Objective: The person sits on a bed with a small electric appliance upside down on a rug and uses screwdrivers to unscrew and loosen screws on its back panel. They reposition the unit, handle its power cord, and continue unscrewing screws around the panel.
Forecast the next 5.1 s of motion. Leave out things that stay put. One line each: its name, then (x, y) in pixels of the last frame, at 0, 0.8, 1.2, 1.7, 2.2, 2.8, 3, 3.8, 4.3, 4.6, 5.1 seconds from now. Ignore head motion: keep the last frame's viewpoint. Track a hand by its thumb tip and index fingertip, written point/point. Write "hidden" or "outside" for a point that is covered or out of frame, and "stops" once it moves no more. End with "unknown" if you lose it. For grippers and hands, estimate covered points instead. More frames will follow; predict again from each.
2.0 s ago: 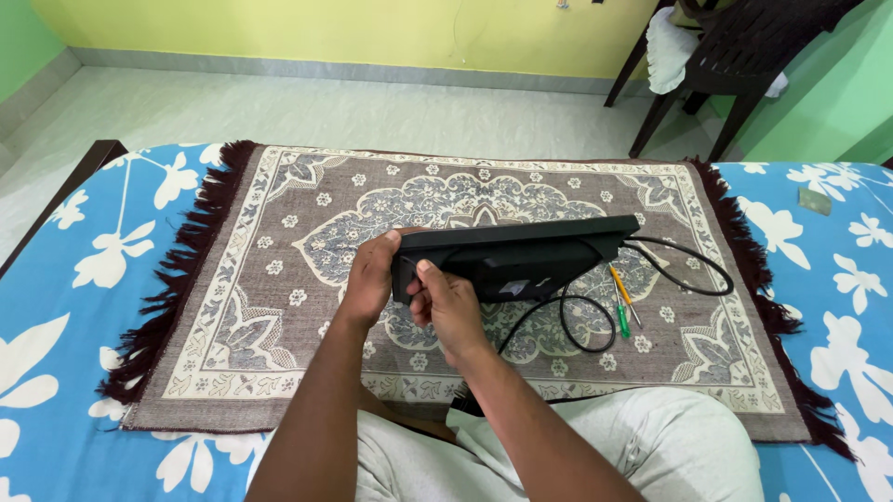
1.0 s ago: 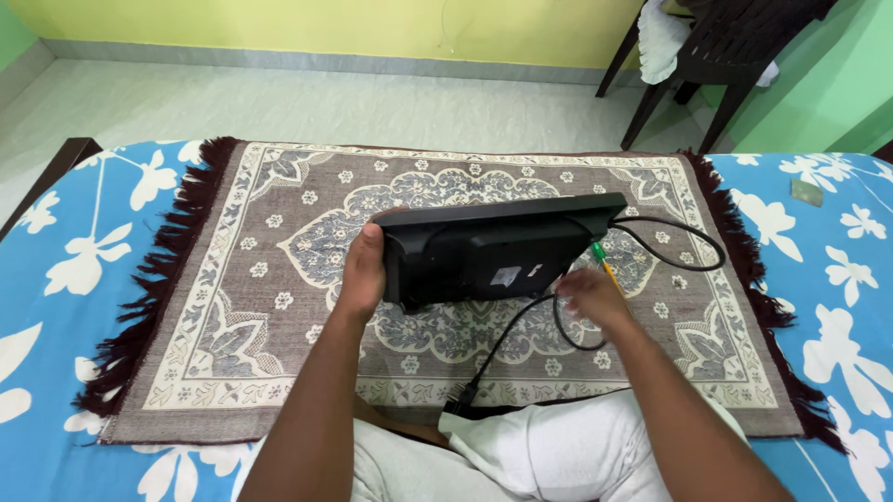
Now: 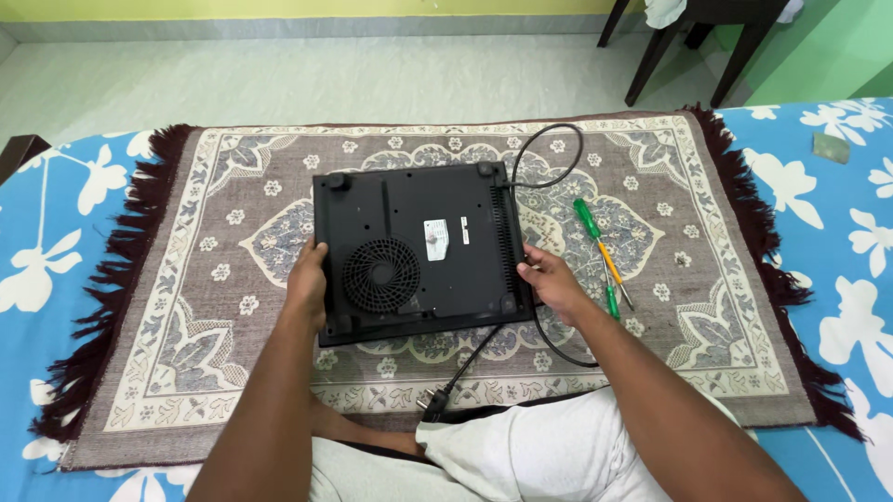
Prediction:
black induction cooktop with power cord: (419, 251) (421, 261) (403, 245) stops
large green-handled screwdriver with orange shaft: (599, 244) (593, 232) (596, 242) (586, 205) (496, 263) (495, 268) (492, 273) (495, 275) (490, 285) (486, 283) (506, 292)
left hand: (321, 244)/(317, 236) (414, 351)/(437, 266) (340, 292)/(399, 260) (365, 295)/(392, 244) (432, 274)/(427, 232) (434, 277)/(432, 242) (440, 272)/(436, 240) (507, 281)/(491, 262) (489, 281)/(510, 251) (491, 285)/(481, 261) (499, 289)/(522, 278)
right hand: (518, 265)/(512, 242) (585, 255)/(593, 244) (588, 255)/(603, 250) (570, 227)/(561, 224) (492, 277)/(481, 276) (488, 280)/(477, 279) (486, 281)/(475, 282) (481, 291)/(487, 273) (491, 294)/(480, 287) (485, 305)/(466, 271) (477, 303)/(459, 283)

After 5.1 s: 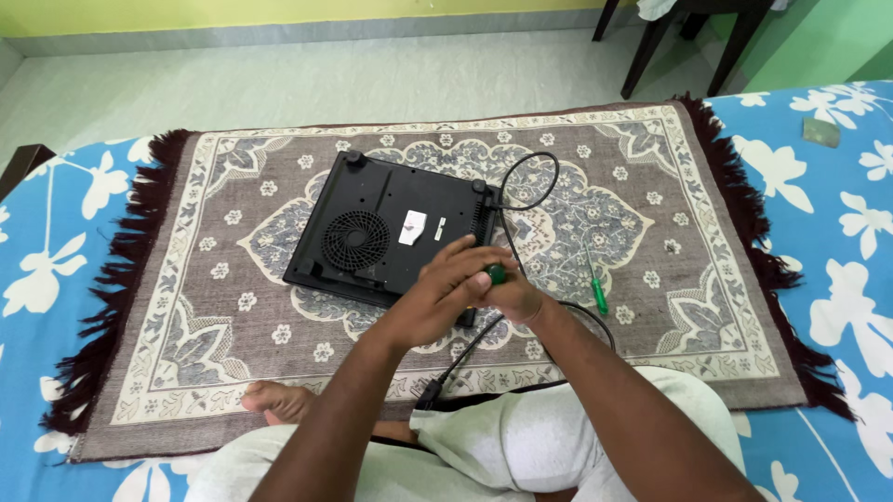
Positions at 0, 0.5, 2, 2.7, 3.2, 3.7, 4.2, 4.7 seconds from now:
large green-handled screwdriver with orange shaft: (491, 280) (485, 282) (484, 275) (490, 277) (457, 267) (469, 274) (471, 273) (462, 276)
left hand: (488, 279)/(510, 268) (504, 291)/(488, 257) (493, 281)/(512, 260) (494, 279)/(515, 258) (485, 264)/(446, 256) (488, 278)/(487, 260) (482, 271)/(498, 240) (501, 287)/(473, 253)
right hand: (471, 295)/(452, 277) (445, 275)/(443, 268) (446, 296)/(436, 285) (461, 299)/(452, 281) (455, 286)/(467, 271) (467, 296)/(461, 290) (470, 288)/(458, 276) (468, 295)/(464, 285)

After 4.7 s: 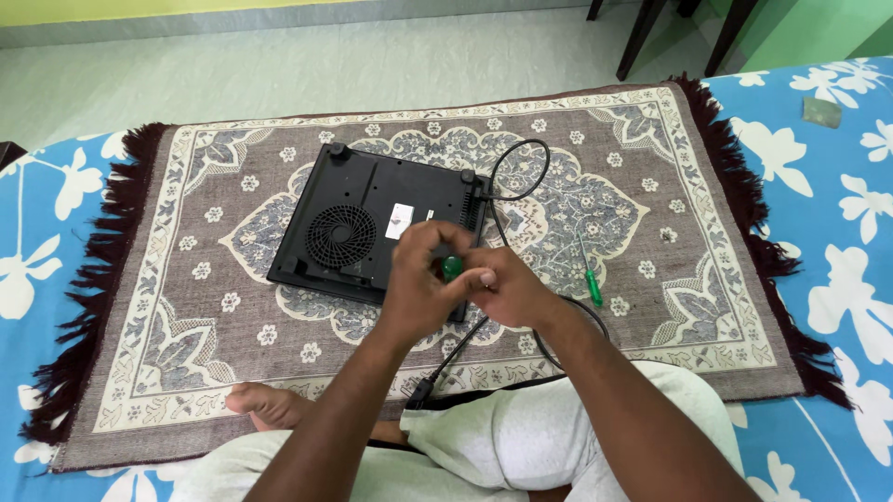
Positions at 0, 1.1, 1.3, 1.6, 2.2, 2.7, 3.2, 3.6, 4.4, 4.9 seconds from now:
large green-handled screwdriver with orange shaft: (452, 271) (443, 260) (460, 270) (465, 263) (454, 279) (460, 272) (465, 292) hidden hidden hidden
left hand: (492, 281)/(463, 247) (481, 257)/(469, 246) (495, 273)/(479, 261) (472, 258)/(482, 228) (502, 273)/(472, 267) (492, 252)/(496, 262) (471, 239)/(491, 238) (473, 244)/(494, 244) (464, 240)/(488, 192) (479, 229)/(496, 191)
right hand: (460, 289)/(455, 279) (450, 286)/(462, 262) (456, 285)/(451, 253) (463, 282)/(454, 272) (419, 305)/(424, 279) (433, 289)/(436, 271) (435, 293)/(448, 257) (423, 285)/(413, 267) (418, 269)/(424, 222) (410, 267)/(437, 209)

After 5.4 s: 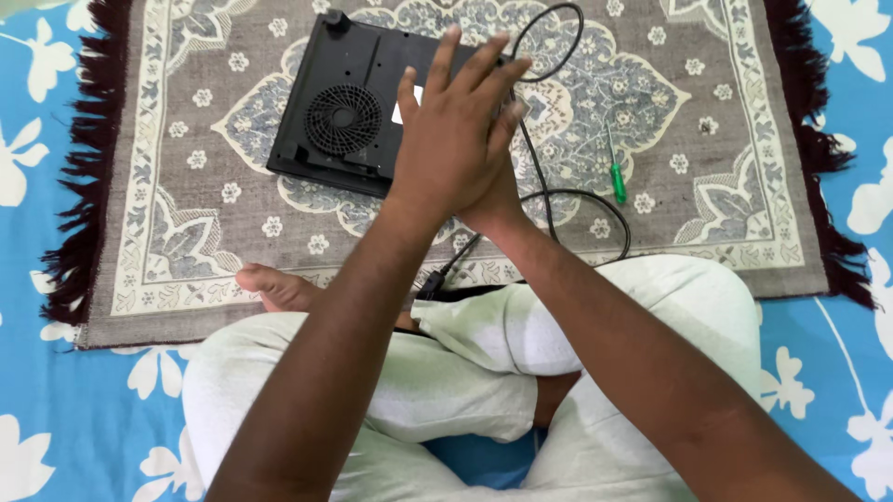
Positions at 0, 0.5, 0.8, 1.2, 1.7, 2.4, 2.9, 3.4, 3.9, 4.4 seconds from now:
large green-handled screwdriver with orange shaft: hidden hidden hidden hidden hidden hidden hidden hidden (483, 147) (505, 141)
left hand: (519, 110)/(523, 62) (536, 114)/(535, 63) (533, 125)/(529, 71) (538, 112)/(530, 68) (552, 138)/(559, 91) (540, 136)/(537, 90) (543, 134)/(540, 82) (548, 138)/(542, 77) (385, 129)/(377, 82) (258, 224)/(249, 185)
right hand: (427, 172)/(455, 109) (432, 184)/(455, 125) (428, 177)/(443, 122) (435, 160)/(450, 108) (445, 176)/(449, 132) (441, 177)/(442, 135) (442, 184)/(448, 138) (442, 180)/(446, 139) (451, 137)/(467, 146) (482, 120)/(490, 127)

